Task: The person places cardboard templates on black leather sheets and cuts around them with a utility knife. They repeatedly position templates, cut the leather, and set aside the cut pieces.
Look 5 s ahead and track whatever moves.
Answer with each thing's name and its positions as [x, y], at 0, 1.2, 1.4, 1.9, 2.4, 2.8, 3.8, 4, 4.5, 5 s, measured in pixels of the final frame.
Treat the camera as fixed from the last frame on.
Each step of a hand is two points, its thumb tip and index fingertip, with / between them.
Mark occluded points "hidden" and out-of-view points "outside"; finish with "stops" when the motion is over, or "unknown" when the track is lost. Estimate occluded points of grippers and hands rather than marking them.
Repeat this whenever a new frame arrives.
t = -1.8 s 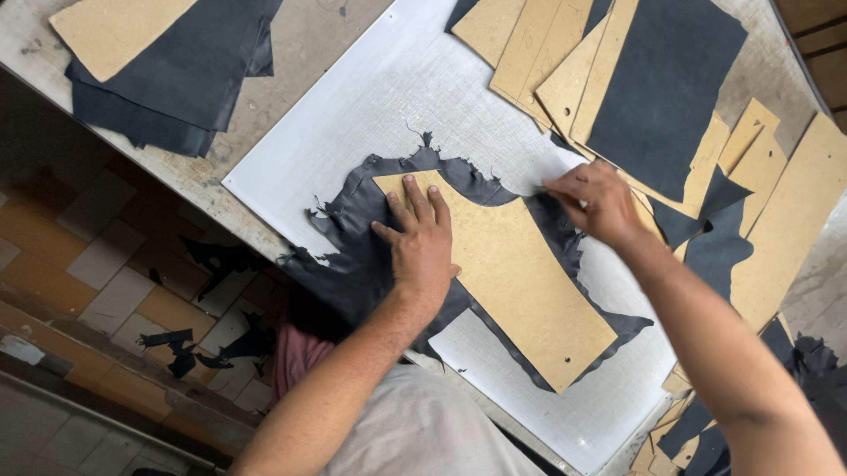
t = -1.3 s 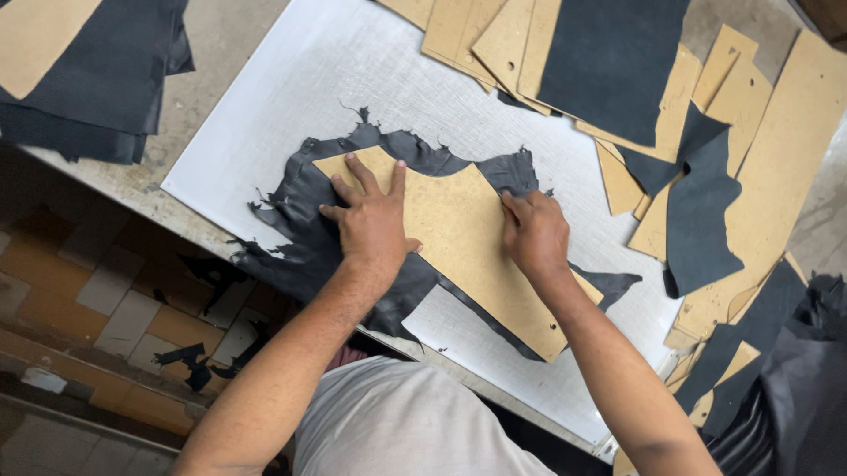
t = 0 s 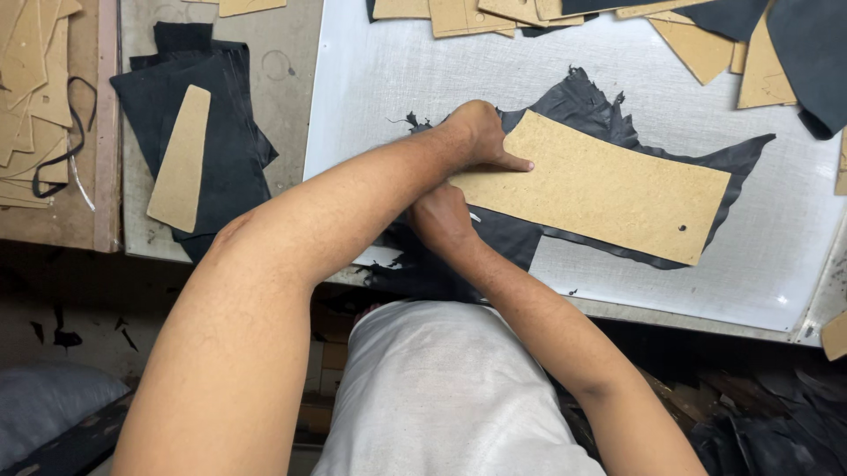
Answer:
teal utility knife: hidden [743, 191] [736, 185] [704, 295] [779, 255] [718, 231] [733, 238] [712, 239] outside [792, 181]
large curved cardboard template: [576, 185] [576, 185] [576, 185] [576, 185] [576, 185] [576, 185] [835, 28] outside stops
large curved black leather panel: hidden hidden hidden hidden hidden hidden [583, 179] [571, 178] [740, 154] [732, 6]
long jagged leather offcut: [589, 108] [589, 108] [589, 108] [589, 108] [589, 108] [599, 53] hidden hidden hidden hidden
left hand: [484, 153]/[525, 166] [687, 239]/[713, 175] [681, 245]/[717, 168] [678, 249]/[714, 172] [580, 183]/[566, 132] [564, 42]/[544, 43] [686, 168]/[732, 126] [632, 262]/[654, 213] [553, 128]/[585, 107] [673, 85]/[677, 29]
right hand: [410, 195]/[411, 190] [733, 201]/[754, 179] [729, 189]/[742, 170] [693, 296]/[698, 276] [756, 266]/[765, 243] [694, 235]/[695, 217] [695, 234]/[724, 214] [700, 226]/[735, 197] outside [795, 138]/[812, 130]

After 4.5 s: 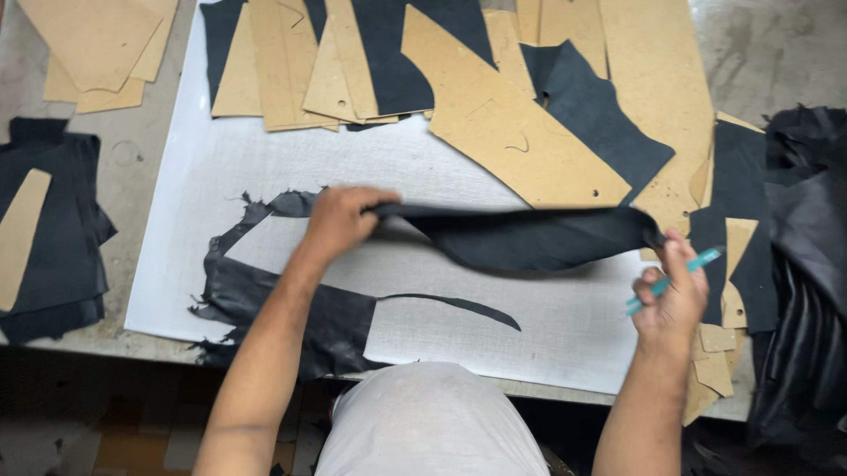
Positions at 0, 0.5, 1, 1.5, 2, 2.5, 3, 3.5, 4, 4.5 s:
teal utility knife: [672, 280] [606, 258] [704, 235] [418, 302] [416, 322] [261, 271] [260, 260] [411, 247] [499, 357] [524, 381]
large curved cardboard template: [500, 122] [500, 122] [685, 88] [658, 149] stops
ragged black leather hide: [311, 324] [311, 324] [311, 324] [268, 330] [255, 325] [236, 330] [239, 323] [273, 317] [377, 202] [386, 225]
large curved black leather panel: [523, 235] [511, 122] [636, 115] [615, 143] stops
small curved leather offcut: [288, 204] [288, 204] [288, 204] [288, 204] [288, 204] [288, 204] [288, 204] [375, 249] hidden hidden
left hand: [373, 214]/[395, 197] [484, 179]/[479, 137] [378, 218]/[377, 198] [233, 284]/[196, 276] [236, 278]/[219, 279] [238, 268]/[216, 267] [235, 266]/[223, 276] [254, 292]/[237, 290] [428, 151]/[417, 102] [286, 263]/[252, 230]
right hand: [676, 243]/[677, 230] [594, 222]/[615, 216] [720, 199]/[707, 184] [422, 314]/[415, 288] [413, 329]/[405, 310] [271, 282]/[252, 261] [291, 276]/[253, 259] [396, 253]/[403, 241] [473, 359]/[479, 353] [504, 393]/[511, 388]

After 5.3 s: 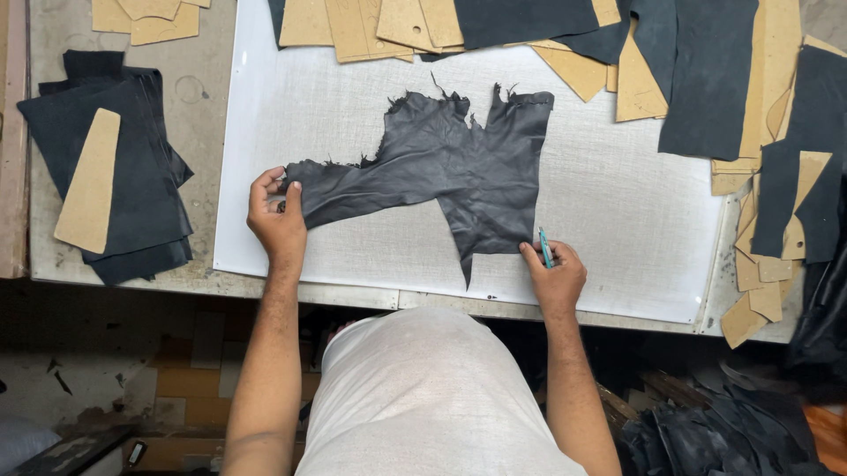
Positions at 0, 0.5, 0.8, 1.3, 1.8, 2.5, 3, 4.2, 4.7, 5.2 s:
teal utility knife: [545, 249] [568, 215] [544, 164] [552, 168] [562, 176] [600, 212] [535, 248] [615, 230] [595, 250] [581, 274]
ragged black leather hide: [450, 165] [444, 180] [453, 182] [456, 184] [448, 180] [447, 181] [442, 186] [541, 110] [519, 146] [503, 177]
left hand: [297, 185]/[284, 171] [380, 189]/[386, 174] [470, 215]/[431, 147] [471, 225]/[430, 153] [485, 284]/[488, 222] [356, 235]/[356, 224] [475, 305]/[484, 305] [449, 135]/[432, 96] [431, 227]/[417, 221] [380, 263]/[380, 256]
right hand: [524, 248]/[535, 253] [547, 206]/[550, 200] [521, 163]/[542, 183] [532, 161]/[546, 178] [543, 170]/[544, 175] [581, 212]/[589, 204] [507, 252]/[512, 239] [590, 200]/[606, 184] [572, 237]/[589, 224] [557, 264]/[563, 261]

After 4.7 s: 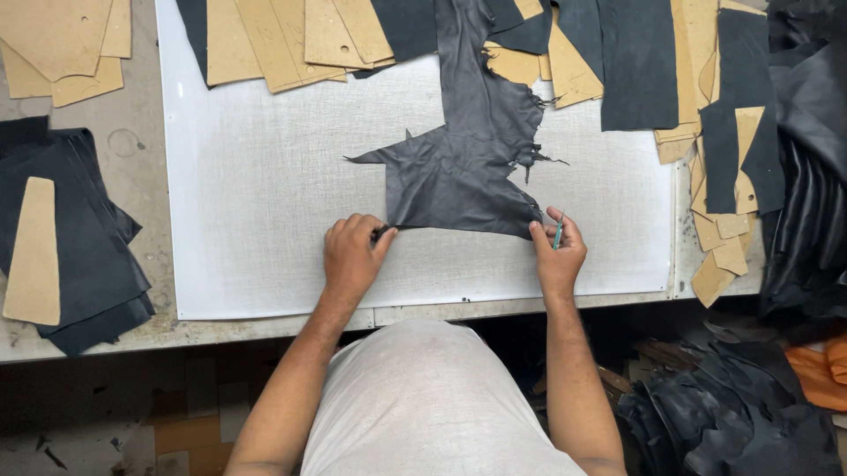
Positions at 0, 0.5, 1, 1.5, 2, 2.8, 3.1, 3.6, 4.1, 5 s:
teal utility knife: [557, 234] [549, 259] [537, 248] [545, 258] [539, 178] [537, 173] [539, 172] [544, 272] [578, 277] [730, 205]
ragged black leather hide: [466, 145] [457, 177] [463, 183] [465, 168] [461, 170] [467, 175] [465, 182] [472, 177] stops
left hand: [394, 238]/[380, 234] [347, 283]/[346, 276] [414, 255]/[402, 224] [480, 231]/[469, 180] [494, 227]/[492, 180] [486, 242]/[453, 187] [385, 226]/[347, 193] [385, 282]/[370, 245] [406, 288]/[401, 261] [387, 270]/[388, 261]
right hand: [533, 225]/[548, 210] [525, 253]/[530, 250] [513, 246]/[526, 250] [535, 246]/[543, 255] [509, 187]/[528, 192] [517, 170]/[529, 171] [518, 173]/[527, 168] [531, 260]/[520, 253] [566, 268]/[554, 257] [703, 187]/[725, 188]

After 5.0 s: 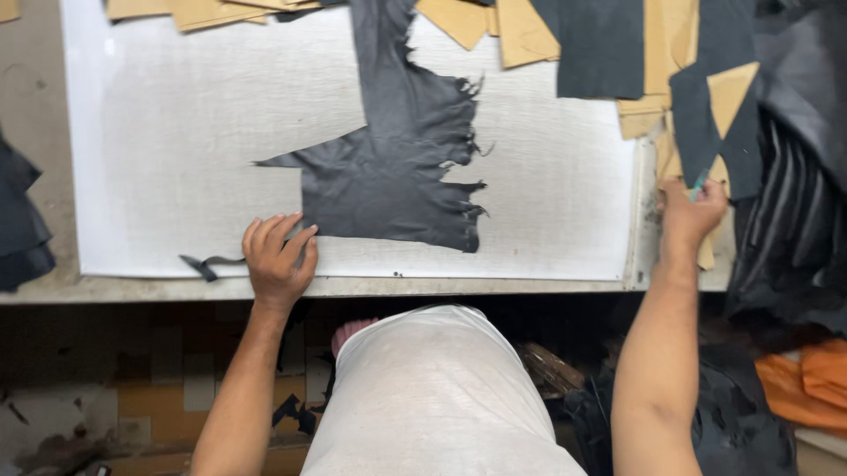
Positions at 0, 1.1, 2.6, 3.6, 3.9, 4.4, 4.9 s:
teal utility knife: [697, 188] [444, 229] [430, 207] [444, 259] [431, 268] [409, 282] [441, 261]
narrow cardboard strip template: hidden [379, 217] [386, 222] [410, 233] stops
narrow dark leather strip: [695, 126] [596, 132] stops
left hand: [313, 238]/[313, 229] [324, 238]/[324, 218] [351, 264]/[346, 231] [350, 220]/[353, 219] [386, 210]/[425, 224] [387, 211]/[430, 225] [392, 219]/[439, 221]
right hand: [669, 166]/[694, 169] [424, 230]/[433, 203] [427, 216]/[422, 192] [435, 260]/[432, 235] [315, 236]/[317, 222] [401, 286]/[408, 260] [438, 257]/[445, 236]

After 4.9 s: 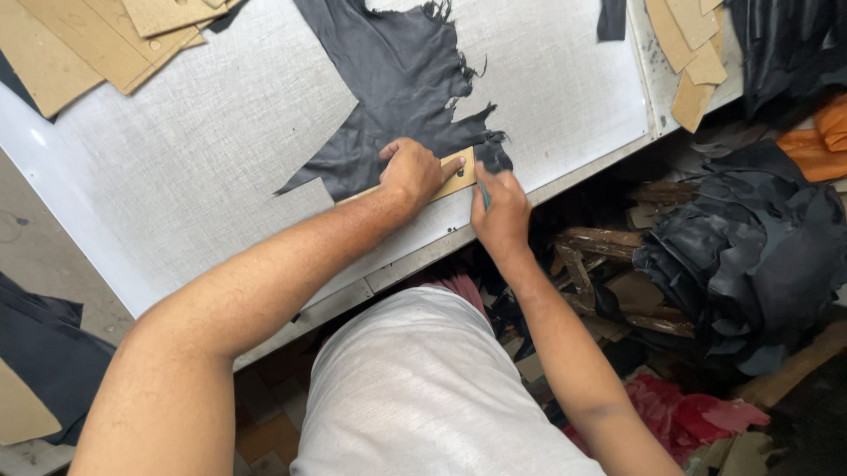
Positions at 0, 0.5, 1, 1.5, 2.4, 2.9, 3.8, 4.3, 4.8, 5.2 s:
teal utility knife: [483, 193] [550, 169] [636, 1] [494, 151] [406, 198] outside [383, 215] [445, 230] [481, 200] [642, 99]
narrow cardboard strip template: [443, 178] [406, 207] [205, 218] [205, 218] [205, 218] [205, 218] [212, 209] [158, 215] hidden hidden
short black leather strip: hidden [415, 186] [415, 186] [384, 200] [366, 229] outside hidden hidden hidden hidden
narrow dark leather strip: [611, 20] [611, 20] outside [473, 179] [311, 296] outside hidden hidden hidden hidden
tapered cardboard template: [20, 407] [20, 407] [20, 407] [20, 407] [20, 407] outside outside outside hidden hidden
left hand: [418, 177]/[460, 157] [410, 223]/[421, 193] [319, 206]/[299, 215] [375, 238]/[343, 216] [331, 276]/[315, 270] [3, 406]/outside [218, 254]/[167, 237] [167, 247]/[118, 221] [118, 145]/[71, 113] [453, 184]/[426, 132]
right hand: [478, 191]/[477, 168] [551, 181]/[546, 162] outside [462, 171]/[457, 171] [393, 228]/[389, 217] outside [348, 220]/[344, 212] [414, 223]/[409, 214] [450, 194]/[442, 184] [613, 91]/[616, 76]

